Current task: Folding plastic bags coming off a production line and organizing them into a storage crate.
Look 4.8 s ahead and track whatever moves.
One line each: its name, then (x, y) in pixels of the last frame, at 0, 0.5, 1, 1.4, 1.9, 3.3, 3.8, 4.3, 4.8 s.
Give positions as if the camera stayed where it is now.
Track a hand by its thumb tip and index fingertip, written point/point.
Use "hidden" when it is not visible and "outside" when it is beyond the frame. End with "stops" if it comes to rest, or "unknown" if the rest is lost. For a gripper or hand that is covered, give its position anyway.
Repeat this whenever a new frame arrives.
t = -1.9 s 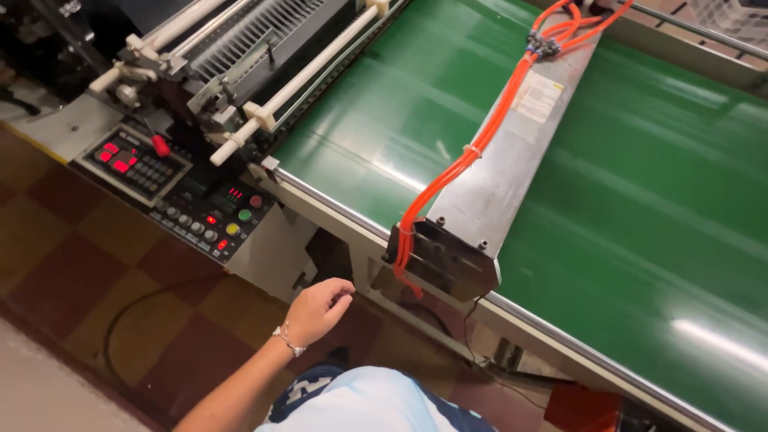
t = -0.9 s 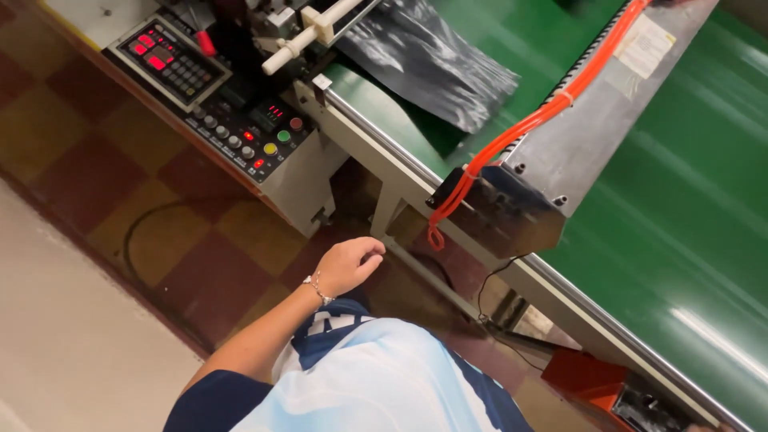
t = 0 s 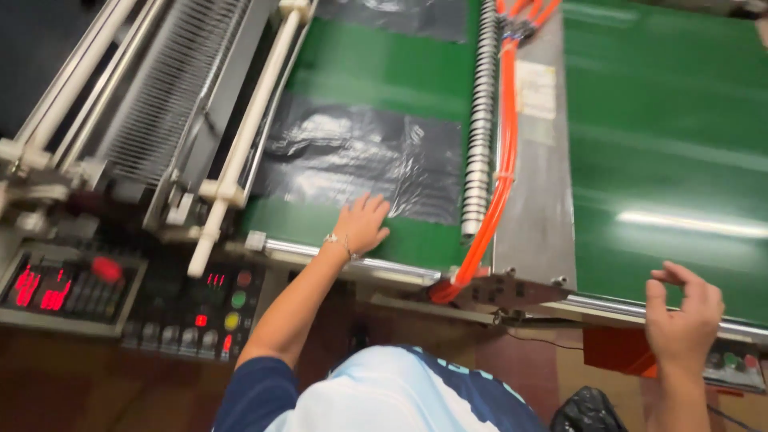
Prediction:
left hand: (387, 230)/(387, 207) (385, 238)/(386, 221) (354, 225)/(350, 204) (373, 207)/(373, 175) (373, 174)/(371, 153) (376, 169)/(376, 147) (345, 147)/(345, 125) (388, 197)/(383, 179) (384, 181)/(379, 166)
right hand: (657, 283)/(664, 268) (644, 202)/(645, 186) (392, 139)/(376, 119) (420, 166)/(419, 154) (418, 167)/(417, 157) (435, 166)/(436, 155) (426, 157)/(417, 132) (440, 174)/(439, 163) (435, 171)/(437, 162)

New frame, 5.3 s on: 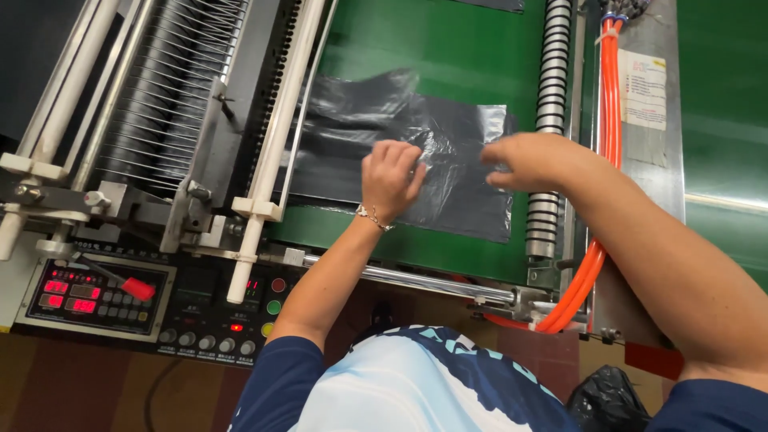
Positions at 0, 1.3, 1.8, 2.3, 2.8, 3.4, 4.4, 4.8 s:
left hand: (422, 164)/(419, 154) (385, 155)/(383, 134) (413, 192)/(402, 162) (407, 167)/(400, 143) (387, 153)/(389, 137) (409, 199)/(409, 172) (400, 151)/(396, 134) (413, 195)/(412, 171)
right hand: (491, 180)/(486, 164) (453, 151)/(448, 134) (455, 197)/(450, 179) (446, 191)/(440, 174) (442, 191)/(431, 165) (453, 195)/(447, 176) (449, 187)/(441, 163) (453, 191)/(451, 170)

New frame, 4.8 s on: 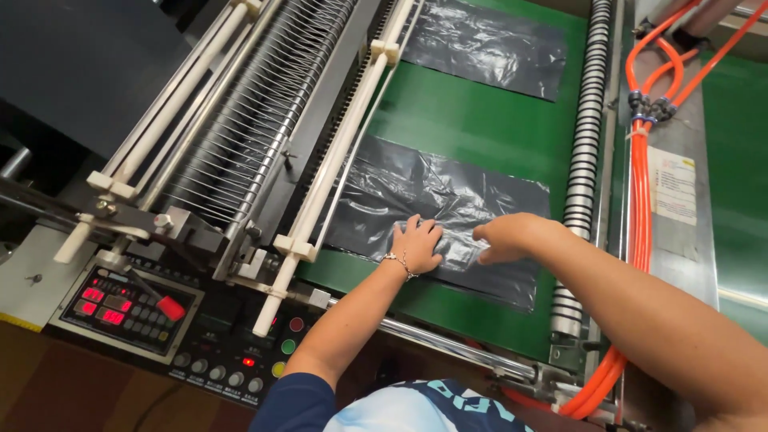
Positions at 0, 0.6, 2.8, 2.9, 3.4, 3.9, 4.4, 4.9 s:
black plastic bag: hidden hidden hidden hidden (479, 48) (479, 48) (479, 41) (506, 49)
left hand: (439, 257)/(440, 234) (437, 241)/(440, 232) (458, 282)/(453, 267) (456, 254)/(452, 246) (440, 131)/(445, 134) (427, 80)/(421, 73) (431, 42)/(433, 47) outside
right hand: (480, 259)/(479, 239) (493, 226)/(489, 206) unknown

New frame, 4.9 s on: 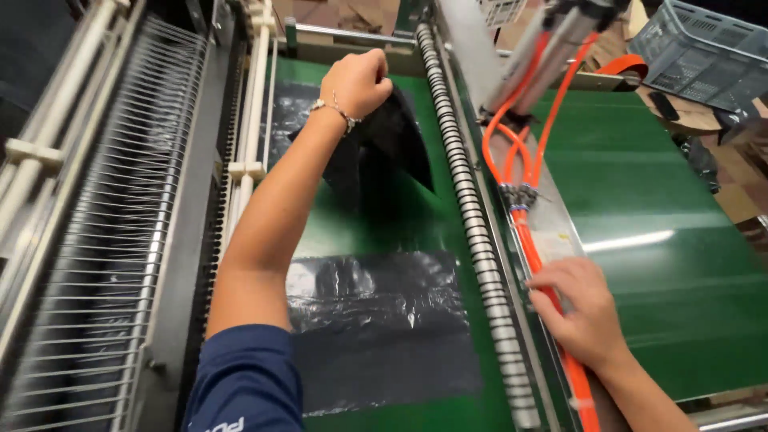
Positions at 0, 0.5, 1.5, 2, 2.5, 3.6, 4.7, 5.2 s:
black plastic bag: (378, 144) (385, 409) outside outside outside outside outside outside
left hand: (377, 83)/(375, 82) (565, 417)/(534, 389) outside outside outside outside outside outside
right hand: (535, 290)/(531, 287) (496, 392)/(541, 316) outside outside outside outside outside outside

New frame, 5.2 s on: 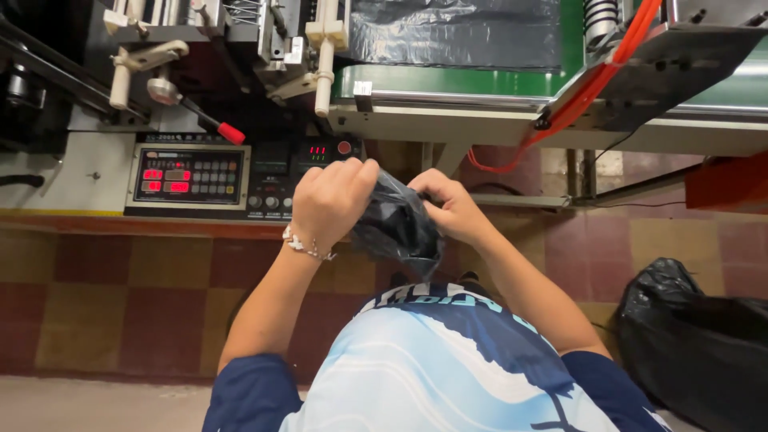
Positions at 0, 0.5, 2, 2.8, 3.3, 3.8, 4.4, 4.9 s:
black plastic bag: (398, 224) (408, 246) (386, 198) (415, 223) (401, 199) (415, 209) (428, 211) (429, 224)
left hand: (369, 176)/(373, 172) (375, 207)/(384, 197) (379, 201)/(357, 170) (402, 214)/(408, 211) (391, 208)/(392, 212) (387, 207)/(388, 213) (399, 209)/(417, 213) (407, 226)/(423, 244)
right hand: (414, 203)/(406, 197) (431, 214)/(408, 216) (412, 184)/(420, 189) (415, 208)/(426, 210) (411, 235)/(421, 226) (441, 253)/(437, 242) (437, 219)/(443, 216) (448, 257)/(454, 250)

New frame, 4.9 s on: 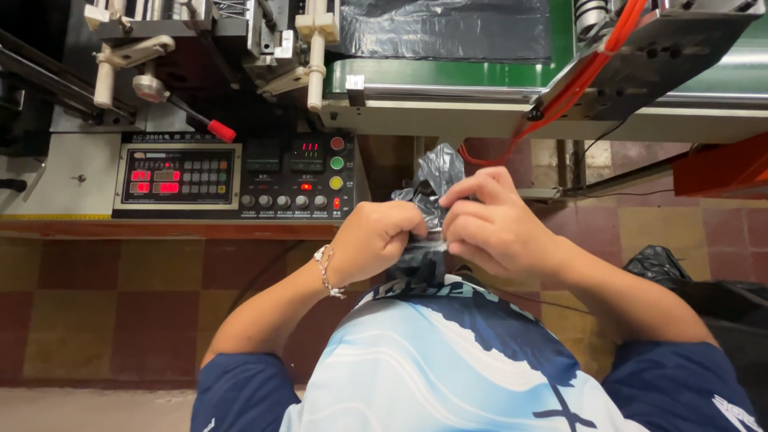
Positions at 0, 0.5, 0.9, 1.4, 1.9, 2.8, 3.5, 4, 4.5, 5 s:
black plastic bag: (426, 216) (433, 215) (432, 173) (446, 147) (500, 143) (549, 158) (425, 251) (519, 223) (440, 246) (486, 262)
left hand: (404, 219)/(420, 237) (342, 229)/(344, 244) (319, 223)/(335, 240) (313, 214)/(322, 219) (505, 222)/(494, 232) (432, 222)/(423, 245) (410, 241)/(422, 242) (482, 224)/(483, 184) (413, 270)/(398, 275) (459, 269)/(468, 263)
right hand: (447, 248)/(452, 241) (562, 220)/(539, 231) (630, 100)/(600, 114) outside/(748, 59) outside/(619, 26) outside outside (712, 139)/(649, 154) (500, 319)/(501, 325) (590, 339)/(590, 322)

